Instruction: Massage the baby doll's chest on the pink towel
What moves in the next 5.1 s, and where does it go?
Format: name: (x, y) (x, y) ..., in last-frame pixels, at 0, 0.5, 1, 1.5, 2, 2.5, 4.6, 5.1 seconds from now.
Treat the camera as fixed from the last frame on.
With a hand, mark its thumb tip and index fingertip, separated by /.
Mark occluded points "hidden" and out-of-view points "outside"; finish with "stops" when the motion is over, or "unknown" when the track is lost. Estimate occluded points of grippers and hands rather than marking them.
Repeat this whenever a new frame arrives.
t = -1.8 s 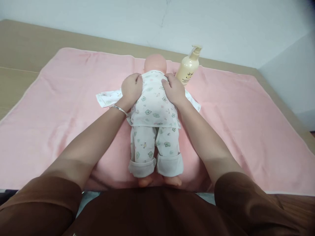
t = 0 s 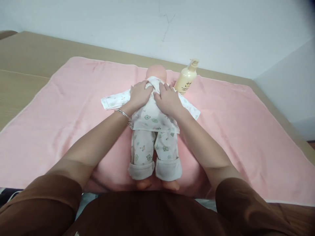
left hand: (150, 87)/(151, 84) (154, 92)/(152, 87) (153, 92)/(154, 95) (151, 87)/(151, 89) (153, 88)/(153, 87) (151, 85)/(151, 89) unknown
right hand: (155, 93)/(159, 84) (157, 87)/(160, 88) (159, 86)/(160, 86) (156, 92)/(156, 90) (155, 87)/(160, 85) (153, 94)/(155, 93) (159, 90)/(155, 82) (158, 86)/(157, 84)

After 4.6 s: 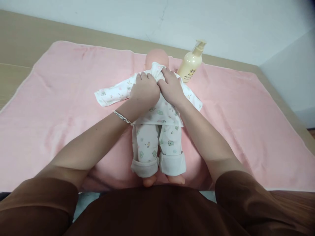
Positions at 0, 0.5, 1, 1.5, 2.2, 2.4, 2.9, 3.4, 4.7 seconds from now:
right hand: (159, 79)/(154, 71) (158, 75)/(156, 73) (154, 77)/(160, 76) (160, 72)/(158, 76) (160, 76)/(161, 78) (158, 81)/(160, 83) (161, 75)/(162, 81) (160, 80)/(160, 86) (160, 79)/(159, 82)

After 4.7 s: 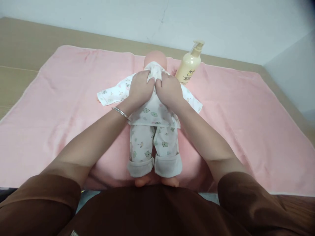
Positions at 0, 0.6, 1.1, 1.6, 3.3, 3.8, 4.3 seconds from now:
left hand: (151, 79)/(155, 80) (153, 82)/(154, 81) (154, 85)/(155, 84) (147, 77)/(150, 77) (156, 75)/(161, 77) (171, 19)/(181, 38) (185, 13)/(187, 32)
right hand: (159, 79)/(157, 82) (159, 76)/(159, 82) (157, 76)/(159, 80) (156, 78)/(157, 78) (159, 86)/(148, 79) (194, 45)/(208, 11) (179, 59)/(189, 35)

